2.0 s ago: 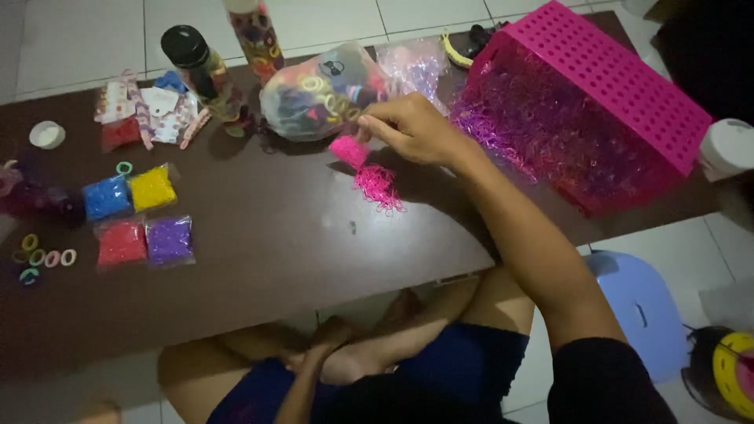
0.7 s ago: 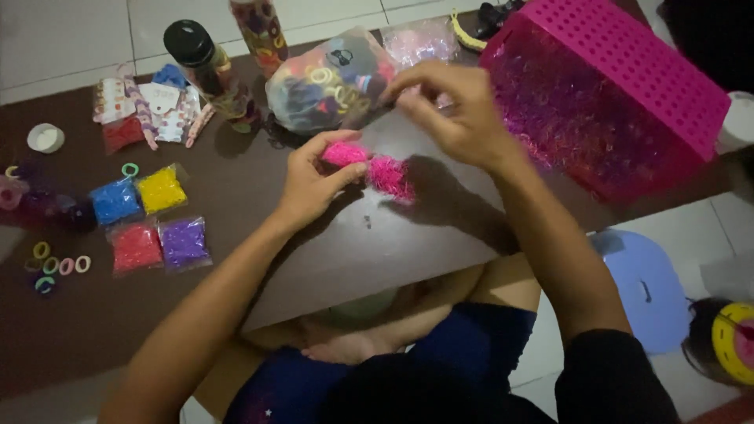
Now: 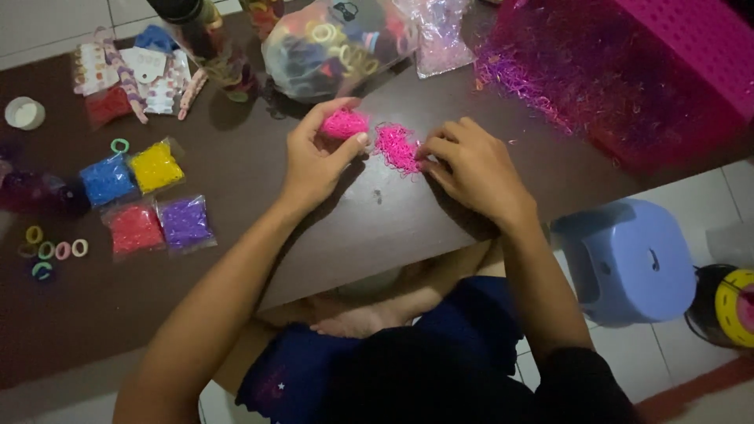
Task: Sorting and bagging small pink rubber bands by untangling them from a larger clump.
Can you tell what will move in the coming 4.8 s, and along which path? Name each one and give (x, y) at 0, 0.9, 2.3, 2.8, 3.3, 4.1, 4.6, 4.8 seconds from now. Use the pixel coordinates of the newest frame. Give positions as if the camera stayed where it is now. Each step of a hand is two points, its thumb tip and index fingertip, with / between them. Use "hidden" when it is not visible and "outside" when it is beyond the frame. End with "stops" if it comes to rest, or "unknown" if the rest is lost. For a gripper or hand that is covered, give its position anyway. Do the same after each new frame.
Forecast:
small clear bag of pink rubber bands: (345, 125) (361, 134) (374, 151) (333, 112) (287, 83) (358, 132) (387, 158) (386, 161)
left hand: (375, 143)/(359, 104) (379, 157)/(368, 111) (384, 177)/(383, 136) (348, 124)/(334, 85) (302, 98)/(284, 56) (376, 155)/(370, 111) (394, 188)/(395, 147) (389, 188)/(394, 146)
right hand: (428, 169)/(427, 161) (439, 136)/(443, 129) (402, 135)/(385, 136) (443, 174)/(438, 151) (435, 164)/(435, 155) (453, 145)/(448, 143) (448, 129)/(441, 123) (453, 144)/(434, 145)

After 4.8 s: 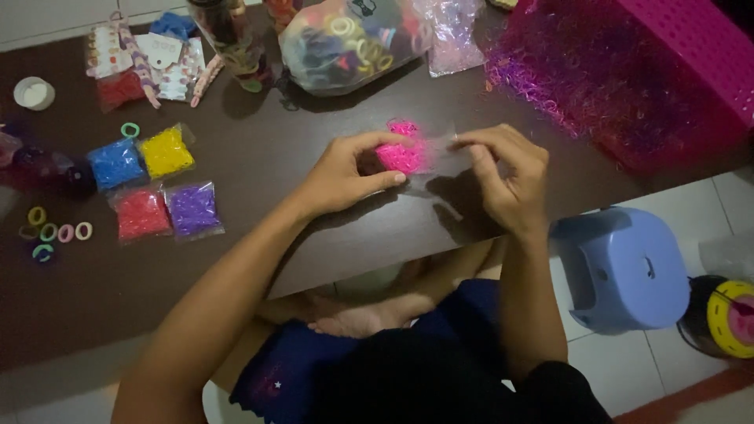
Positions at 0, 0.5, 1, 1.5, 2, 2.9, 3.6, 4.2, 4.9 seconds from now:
small clear bag of pink rubber bands: (402, 157) (402, 163) (375, 123) (326, 85) (330, 86) (349, 100) (406, 168) (403, 171) (403, 177)
left hand: (403, 184)/(409, 143) (402, 186)/(413, 147) (395, 144)/(385, 98) (339, 99)/(324, 60) (344, 99)/(331, 61) (361, 117)/(353, 76) (402, 191)/(412, 154) (404, 195)/(417, 161) (402, 199)/(416, 165)
right hand: (473, 141)/(453, 143) (450, 153)/(426, 152) (494, 137)/(489, 123) (441, 168)/(440, 161) (448, 167)/(450, 164) (448, 182)/(453, 167) (474, 160)/(473, 159) (428, 199)/(432, 170) (419, 208)/(413, 174)

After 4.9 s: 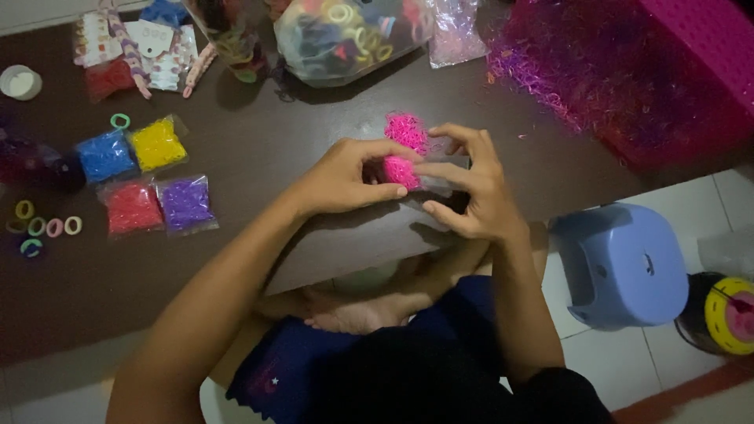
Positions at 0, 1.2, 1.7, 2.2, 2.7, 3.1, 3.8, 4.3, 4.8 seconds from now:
small clear bag of pink rubber bands: (402, 172) (401, 176) (400, 174) (316, 67) (309, 63) (314, 67) (331, 82) (391, 141) (399, 154)
left hand: (401, 195)/(416, 159) (401, 195)/(415, 165) (401, 195)/(414, 164) (326, 80)/(314, 40) (320, 73)/(311, 38) (326, 77)/(314, 37) (343, 93)/(333, 50) (395, 166)/(397, 128) (398, 175)/(406, 138)
right hand: (418, 204)/(413, 169) (435, 213)/(418, 170) (437, 212)/(418, 164) (449, 155)/(447, 130) (435, 157)/(439, 152) (438, 170)/(441, 150) (439, 161)/(442, 152) (463, 145)/(460, 145) (454, 146)/(453, 143)

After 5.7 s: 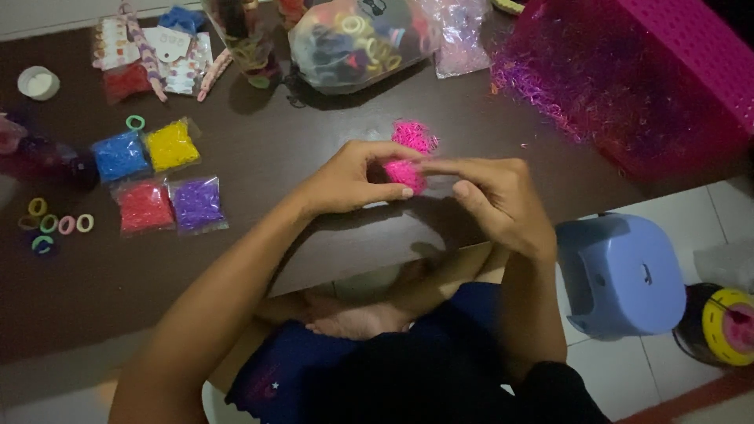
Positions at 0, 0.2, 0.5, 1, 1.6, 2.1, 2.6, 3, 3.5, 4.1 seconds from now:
small clear bag of pink rubber bands: (405, 175) (406, 176) (406, 176) (403, 176) (402, 176) (402, 160) (375, 115) stops
left hand: (408, 198)/(424, 161) (409, 198)/(425, 160) (409, 198)/(426, 161) (408, 201)/(424, 160) (408, 198)/(425, 160) (409, 188)/(419, 147) (389, 130)/(380, 91) (391, 134)/(383, 94) stops
right hand: (463, 182)/(430, 174) (477, 174)/(440, 167) (465, 179)/(430, 172) (460, 186)/(424, 171) (464, 188)/(425, 176) (536, 142)/(493, 123) (451, 179)/(450, 166) (445, 176)/(448, 176) (448, 171)/(452, 178) (451, 170)/(455, 177)

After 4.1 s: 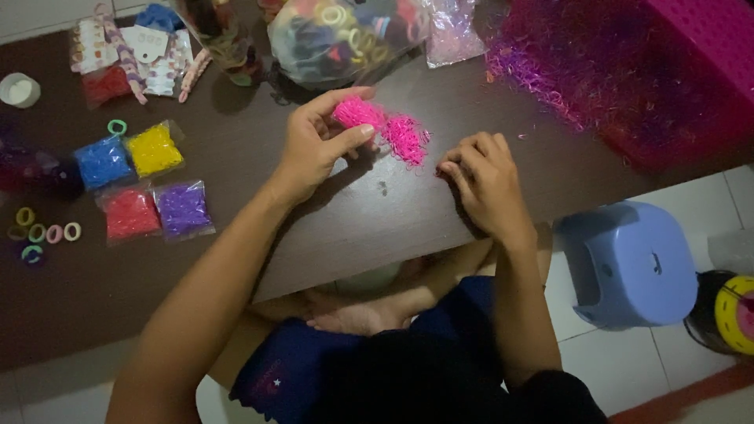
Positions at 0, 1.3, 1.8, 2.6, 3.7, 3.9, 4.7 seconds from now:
small clear bag of pink rubber bands: (359, 114) (358, 117) (358, 119) (385, 146) (379, 157) (381, 160) (343, 101)
left hand: (376, 130)/(369, 88) (373, 133)/(368, 91) (375, 137)/(369, 96) (391, 176)/(394, 132) (389, 183)/(398, 139) (390, 186)/(401, 143) (355, 122)/(349, 76)
right hand: (441, 163)/(445, 170) (448, 167)/(446, 168) (448, 169)/(446, 159) (460, 150)/(459, 155) (424, 163)/(395, 152) (427, 158)/(401, 155) (450, 173)/(456, 169)

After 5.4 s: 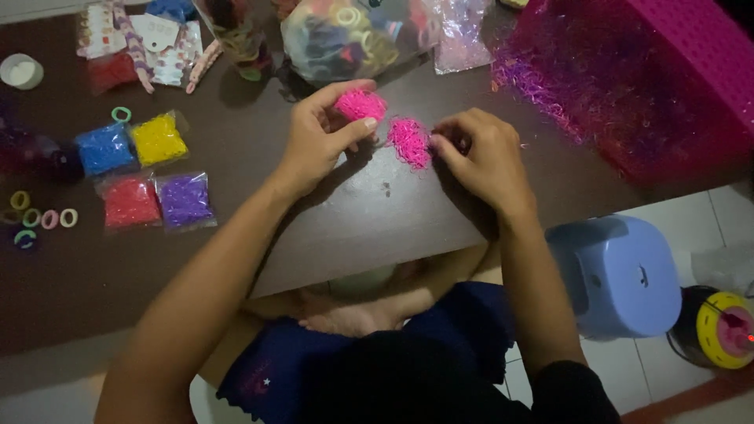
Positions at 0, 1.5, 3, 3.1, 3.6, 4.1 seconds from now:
small clear bag of pink rubber bands: (360, 106) (393, 142) (380, 144) stops
left hand: (380, 125)/(371, 82) (395, 171)/(402, 128) (392, 165)/(399, 134) stops
right hand: (435, 142)/(440, 134) (458, 114)/(464, 111) (425, 120)/(402, 126) (407, 137)/(385, 135) (410, 142)/(394, 140) (405, 147)/(397, 152)

